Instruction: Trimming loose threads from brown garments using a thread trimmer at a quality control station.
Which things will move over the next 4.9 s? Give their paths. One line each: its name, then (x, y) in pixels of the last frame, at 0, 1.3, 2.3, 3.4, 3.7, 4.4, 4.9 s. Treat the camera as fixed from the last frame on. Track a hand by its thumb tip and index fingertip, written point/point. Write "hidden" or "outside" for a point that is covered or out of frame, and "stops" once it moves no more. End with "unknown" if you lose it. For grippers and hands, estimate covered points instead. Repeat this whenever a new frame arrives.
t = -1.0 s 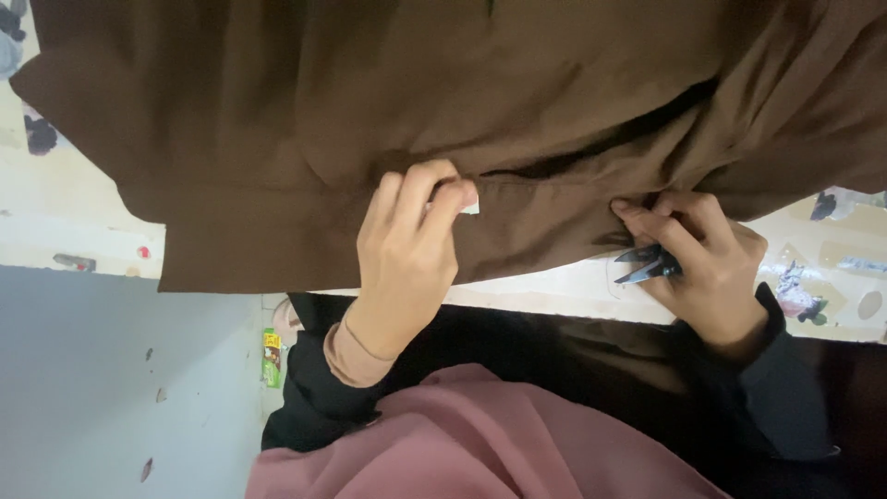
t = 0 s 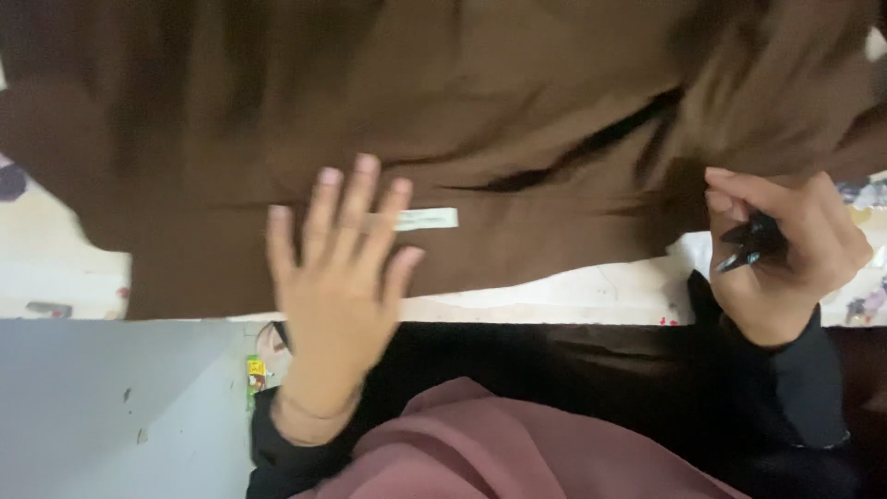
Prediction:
brown garment with white label: (416, 118) (395, 57) (373, 86) (396, 80) (398, 78) (390, 79) (389, 78)
black thread trimmer: (748, 243) (775, 239) (705, 249) (722, 168) (753, 261) (598, 251) (631, 270)
left hand: (418, 242)/(402, 178) (525, 253)/(511, 217) (524, 264)/(525, 257) (538, 262)/(518, 250) (517, 287)/(506, 250) (501, 280)/(496, 252) (503, 281)/(494, 247)
right hand: (722, 185)/(714, 183) (705, 193)/(717, 172) (604, 231)/(595, 216) (648, 175)/(615, 189) (659, 268)/(629, 248) (572, 260)/(589, 231) (596, 267)/(600, 236)

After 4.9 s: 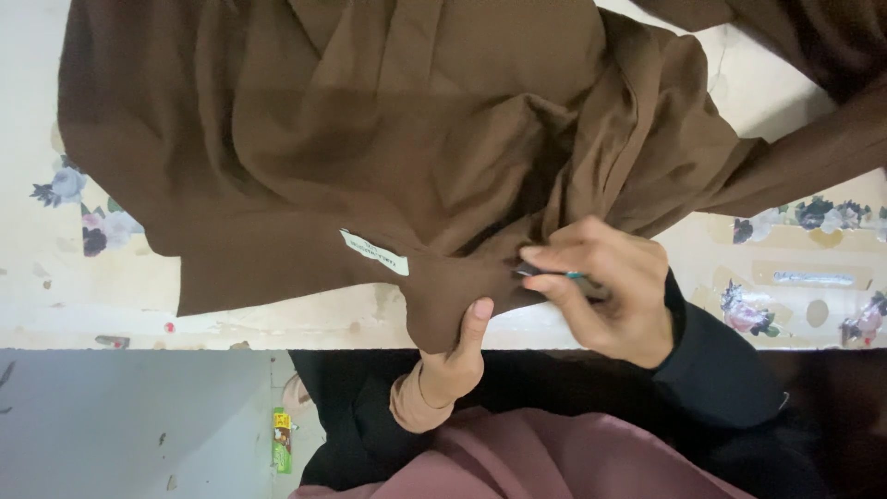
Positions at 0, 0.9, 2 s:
brown garment with white label: (381, 146) (251, 72) (287, 147)
black thread trimmer: (561, 277) (518, 210) outside
left hand: (484, 304)/(473, 274) (375, 236)/(377, 226) (32, 172)/(20, 176)
right hand: (533, 276)/(536, 252) (461, 200)/(430, 191) outside

